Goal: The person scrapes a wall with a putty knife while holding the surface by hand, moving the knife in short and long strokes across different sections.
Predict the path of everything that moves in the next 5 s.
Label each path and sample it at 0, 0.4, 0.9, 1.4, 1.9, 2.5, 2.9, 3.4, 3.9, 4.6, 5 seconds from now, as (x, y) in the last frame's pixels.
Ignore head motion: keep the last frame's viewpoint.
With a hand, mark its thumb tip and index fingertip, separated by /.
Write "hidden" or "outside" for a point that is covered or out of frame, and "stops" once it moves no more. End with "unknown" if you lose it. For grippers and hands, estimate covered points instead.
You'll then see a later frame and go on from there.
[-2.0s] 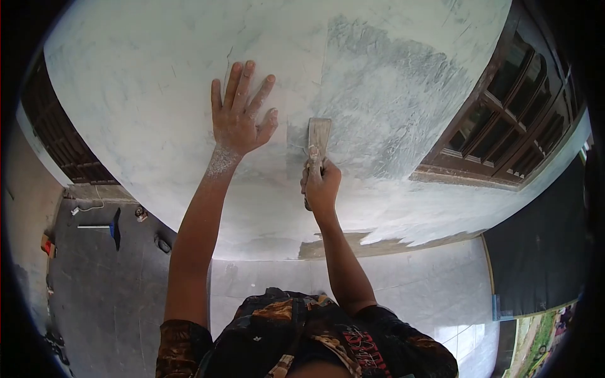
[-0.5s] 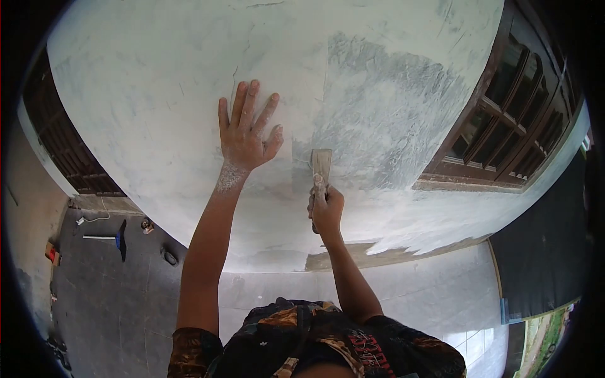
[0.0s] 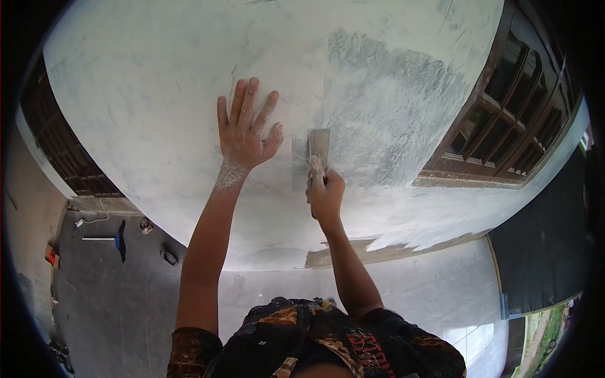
metal putty knife with dark handle: (318, 168) (316, 169) (314, 185) (319, 173) (321, 171) (316, 171) (314, 171) (311, 181) (313, 167) (312, 168) (310, 178)
left hand: (275, 124)/(275, 92) (277, 127)/(278, 95) (270, 112)/(274, 78) stops
right hand: (313, 161)/(312, 181) (311, 161)/(307, 183) (312, 173)/(305, 195) (316, 163)/(310, 184) (318, 160)/(314, 183) (312, 162)/(309, 183) (311, 163)/(305, 184) (307, 171)/(302, 192) (309, 157)/(305, 179) (307, 160)/(303, 183) (306, 168)/(303, 188)

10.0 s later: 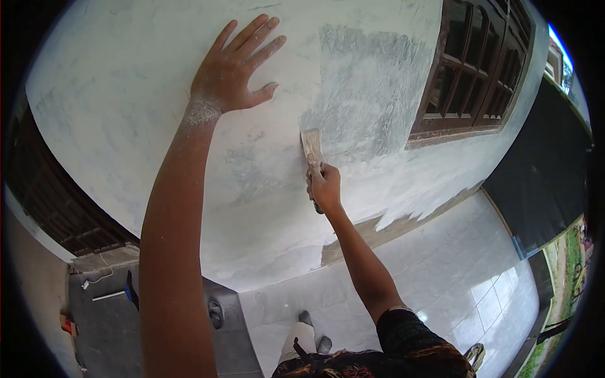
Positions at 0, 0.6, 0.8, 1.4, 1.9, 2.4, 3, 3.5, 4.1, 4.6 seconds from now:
metal putty knife with dark handle: (315, 168) (312, 153) (313, 152) (312, 158) (312, 138) (314, 137) (311, 113) (312, 116) (311, 80) (312, 103)
left hand: (269, 79)/(287, 37) (272, 106)/(274, 63) (276, 110)/(274, 67) unknown
right hand: (309, 154)/(310, 177) (306, 144)/(307, 165) (309, 142)/(306, 165) (308, 150)/(305, 168) (310, 131)/(309, 149) (309, 130)/(312, 146) (306, 110)/(308, 126) (307, 111)/(308, 128) (307, 79)/(309, 95) (306, 97)/(308, 112)

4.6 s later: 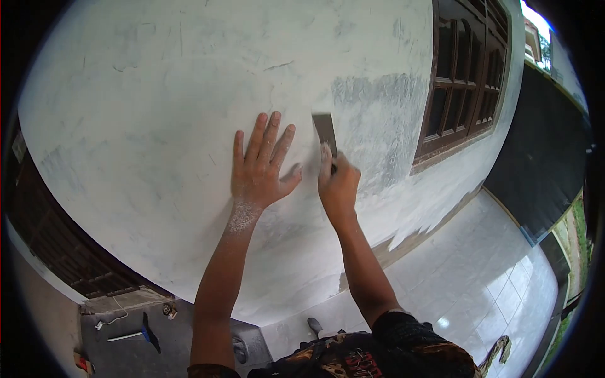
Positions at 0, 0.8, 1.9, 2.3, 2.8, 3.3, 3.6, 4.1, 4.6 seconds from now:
metal putty knife with dark handle: (329, 155) (334, 214) (331, 206) (330, 205) (332, 193) (329, 208) (330, 206) (332, 191) (335, 202)
right hand: (324, 151)/(326, 164) (330, 204)/(327, 223) (326, 194)/(326, 215) (326, 193)/(325, 214) (330, 181)/(327, 204) (324, 192)/(323, 214) (325, 195)/(324, 217) (327, 182)/(325, 203) (328, 192)/(328, 214)

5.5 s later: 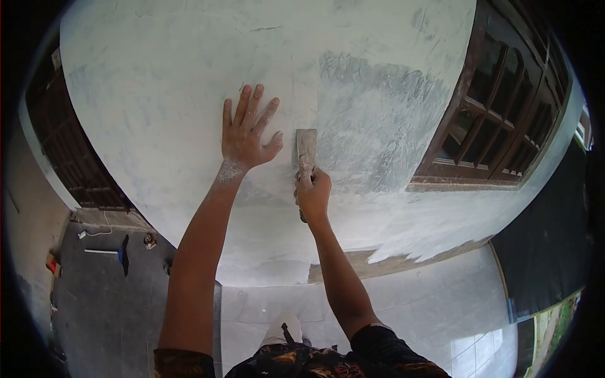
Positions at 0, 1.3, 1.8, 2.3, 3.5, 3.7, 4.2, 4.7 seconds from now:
metal putty knife with dark handle: (305, 171) (307, 167) (313, 184) (318, 158) (311, 181) (311, 162) (303, 179) (302, 163)
right hand: (301, 161)/(298, 182) (302, 158)/(302, 177) (309, 172)/(307, 194) (313, 148)/(312, 169) (305, 168)/(306, 190) (306, 154)/(305, 175) (300, 167)/(297, 186) (298, 156)/(294, 176)

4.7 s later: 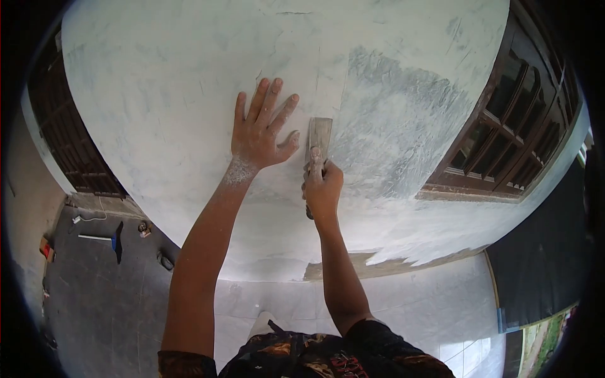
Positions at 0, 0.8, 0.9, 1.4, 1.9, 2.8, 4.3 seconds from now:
metal putty knife with dark handle: (316, 163) (315, 170) (313, 176) (317, 160) (315, 166) (322, 172) (338, 157)
left hand: (291, 132)/(296, 96) (299, 125)/(297, 92) (300, 124)/(297, 90) (301, 120)/(297, 85) (306, 112)/(300, 74) unknown
right hand: (313, 156)/(306, 176) (313, 158)/(306, 182) (313, 162)/(300, 186) (314, 148)/(309, 171) (312, 152)/(307, 178) (322, 159)/(309, 184) (337, 144)/(327, 171)

